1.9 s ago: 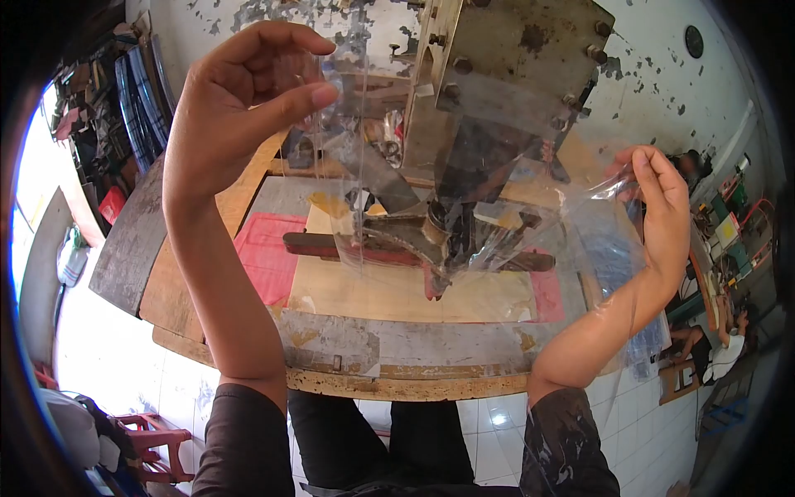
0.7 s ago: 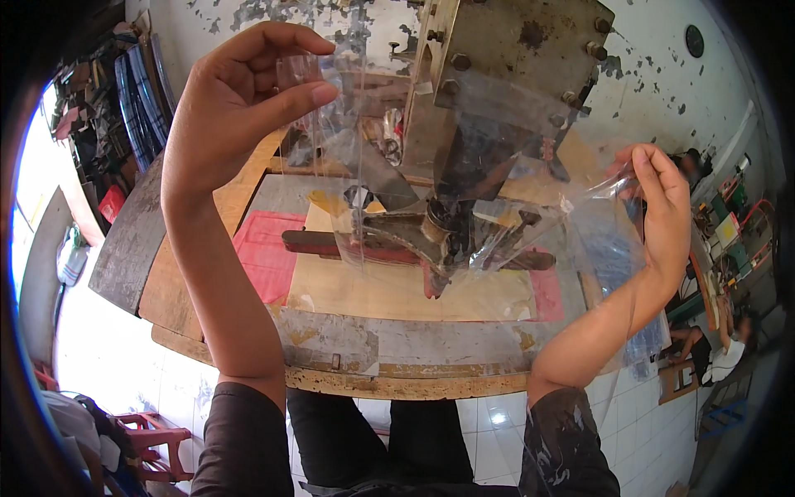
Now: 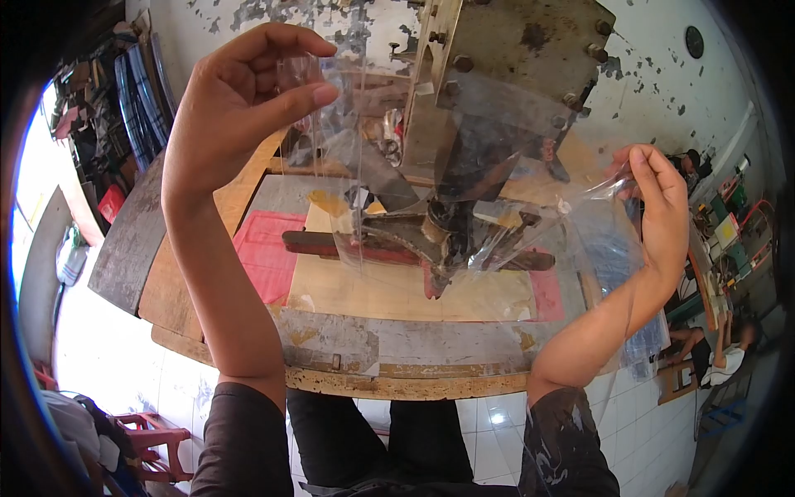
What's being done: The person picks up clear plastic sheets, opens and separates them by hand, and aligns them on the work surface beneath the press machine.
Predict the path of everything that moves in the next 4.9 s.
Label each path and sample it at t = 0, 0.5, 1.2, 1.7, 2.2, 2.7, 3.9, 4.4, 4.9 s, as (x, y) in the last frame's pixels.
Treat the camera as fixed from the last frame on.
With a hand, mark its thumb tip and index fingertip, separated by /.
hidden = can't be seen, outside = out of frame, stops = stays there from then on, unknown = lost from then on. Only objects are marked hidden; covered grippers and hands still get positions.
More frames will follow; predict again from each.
clear plastic sheet: (478, 219) (480, 219) (477, 218) (480, 218) (477, 218) (475, 239) (569, 496) (428, 485) (423, 451)
left hand: (325, 98)/(324, 51) (327, 100)/(329, 55) (324, 99)/(326, 54) (325, 99)/(327, 57) (326, 98)/(328, 55) (291, 148)/(301, 87) (434, 409)/(455, 457) (382, 486)/(386, 487) (416, 438)/(419, 434)

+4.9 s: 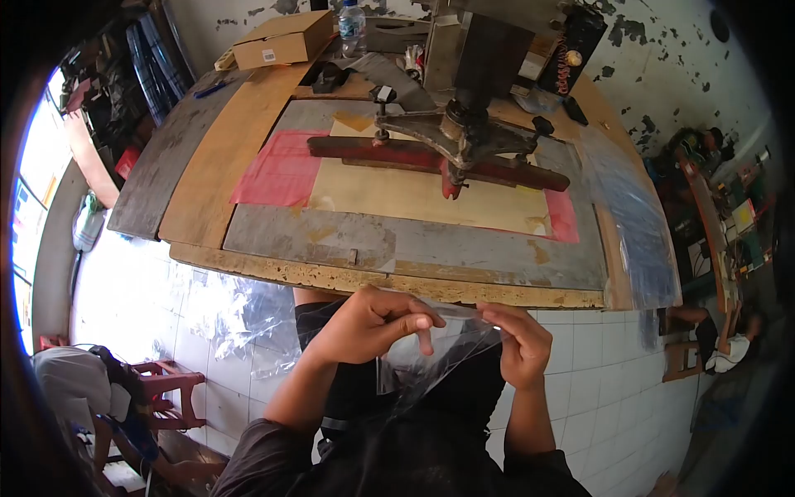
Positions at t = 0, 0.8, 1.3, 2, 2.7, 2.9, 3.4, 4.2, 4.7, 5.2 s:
clear plastic sheet: (435, 348) (429, 347) (439, 340) (434, 344) (439, 343) (448, 341) (441, 301) (426, 288) (428, 286) (439, 285)
left hand: (429, 325)/(432, 326) (446, 319)/(454, 305) (453, 316)/(466, 303) (443, 316)/(451, 309) (420, 344)/(422, 318) (390, 346)/(388, 315) (360, 262)/(353, 254) (355, 245)/(359, 227) stops
right hand: (489, 329)/(484, 312) (444, 334)/(455, 296) (463, 312)/(473, 287) (454, 314)/(452, 294) (477, 311)/(479, 297) (520, 301)/(526, 291) (543, 260)/(541, 261) (521, 240)/(520, 240) (525, 238)/(521, 240) (529, 240)/(524, 241)

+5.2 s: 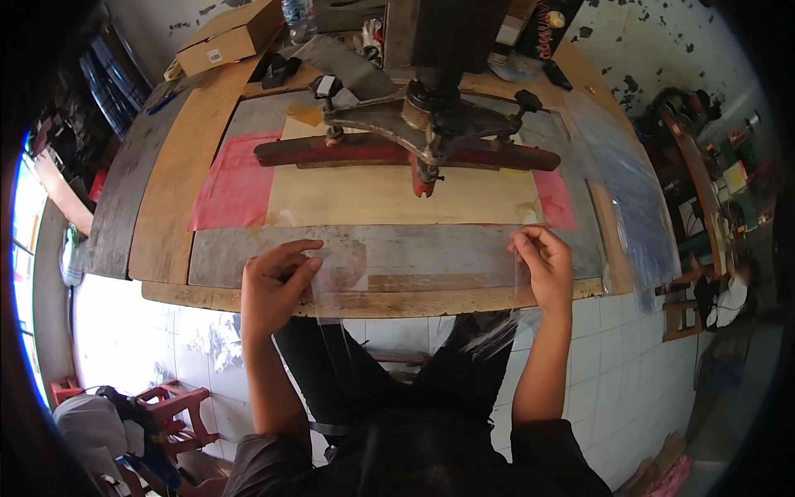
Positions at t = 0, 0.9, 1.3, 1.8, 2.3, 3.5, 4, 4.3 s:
clear plastic sheet: (420, 301) (431, 297) (439, 318) (438, 317) (447, 326) (452, 312) stops
left hand: (317, 262)/(318, 246) (289, 231)/(288, 206) (261, 233)/(260, 206) (254, 240)/(253, 213) (285, 247)/(281, 215) (281, 239)/(281, 212) (276, 235)/(277, 209) (285, 232)/(285, 205)
right hand: (518, 236)/(514, 236) (554, 255)/(547, 237) (575, 287)/(567, 277) (579, 267)/(572, 259) (591, 229)/(588, 227) (595, 223)/(601, 225) (593, 227)/(603, 227) (585, 218)/(600, 218)

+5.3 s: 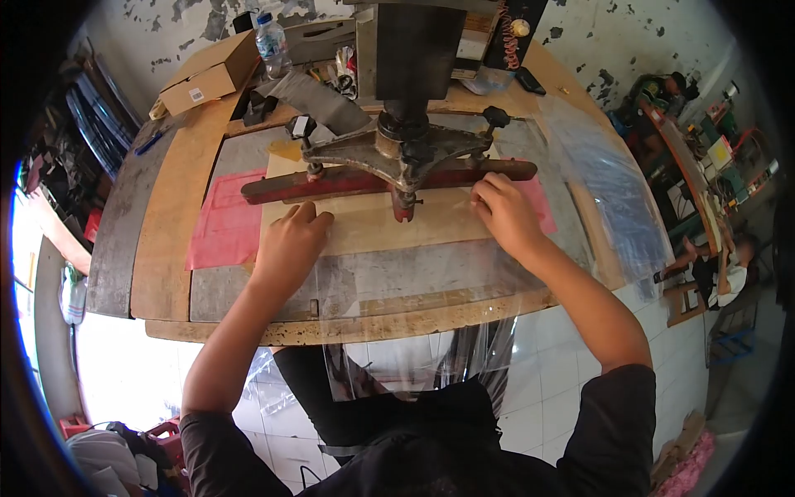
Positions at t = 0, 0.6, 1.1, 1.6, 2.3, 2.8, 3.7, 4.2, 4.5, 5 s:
clear plastic sheet: (414, 298) (416, 297) (419, 299) (426, 284) (410, 275) (404, 273) (409, 277) (406, 279) (409, 278) (397, 287)
left hand: (321, 233)/(325, 226) (319, 240)/(324, 227) (328, 272)/(324, 238) (332, 259)/(328, 224) (332, 254)/(325, 220) (332, 251)/(325, 215) (331, 248)/(323, 213) (331, 252)/(324, 218) (329, 258)/(324, 223) (307, 312)/(299, 285)
right hand: (478, 204)/(479, 197) (485, 211)/(479, 205) (489, 238)/(483, 211) (487, 225)/(480, 199) (484, 219)/(478, 196) (483, 220)/(477, 195) (485, 218)/(480, 194) (487, 220)/(480, 196) (488, 221)/(482, 198) (487, 302)/(493, 274)

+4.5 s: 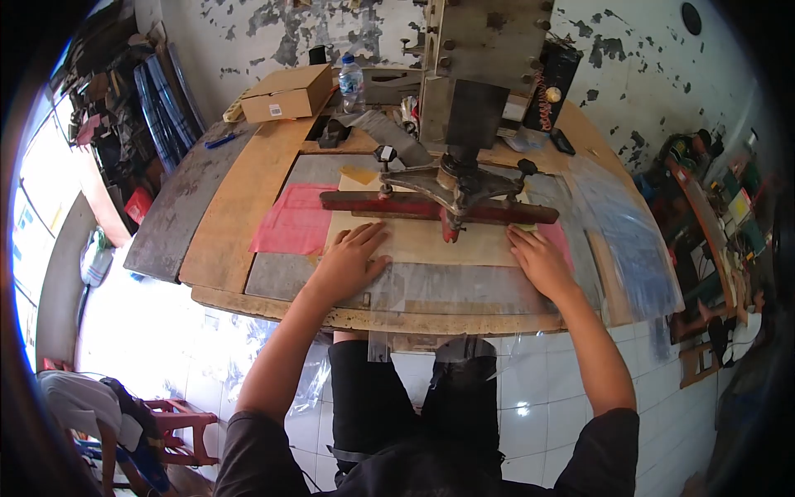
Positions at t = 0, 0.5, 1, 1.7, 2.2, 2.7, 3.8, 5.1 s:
left hand: (386, 261)/(387, 234) (363, 298)/(360, 276) (362, 295)/(356, 281) (354, 294)/(353, 287) (353, 293)/(353, 288) stops
right hand: (515, 252)/(512, 234) (508, 315)/(515, 292) (512, 311)/(515, 292) (518, 311)/(513, 300) (520, 312)/(512, 302) (519, 311)/(511, 302) (519, 311)/(512, 302) (524, 288)/(530, 272)

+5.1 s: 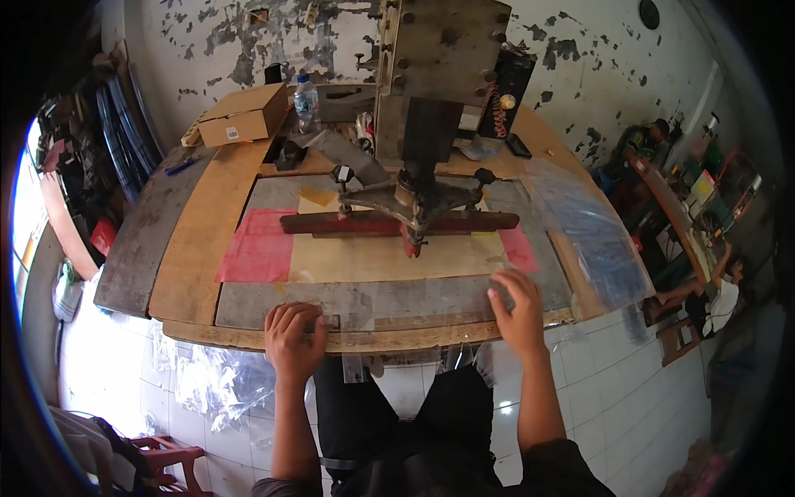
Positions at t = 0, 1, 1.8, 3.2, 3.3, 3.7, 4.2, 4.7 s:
clear plastic sheet: (414, 304) (416, 307) (433, 323) (399, 312) (400, 311) (406, 312) (409, 313) (413, 317)
left hand: (319, 317)/(317, 314) (321, 313)/(316, 300) (346, 299)/(333, 275) (316, 279)/(322, 289) (317, 281)/(322, 289) (317, 280)/(322, 285) (321, 280)/(322, 278) (324, 284)/(314, 261)
right hand: (491, 294)/(495, 279) (503, 282)/(501, 286) (546, 313)/(542, 315) (503, 279)/(500, 287) stops

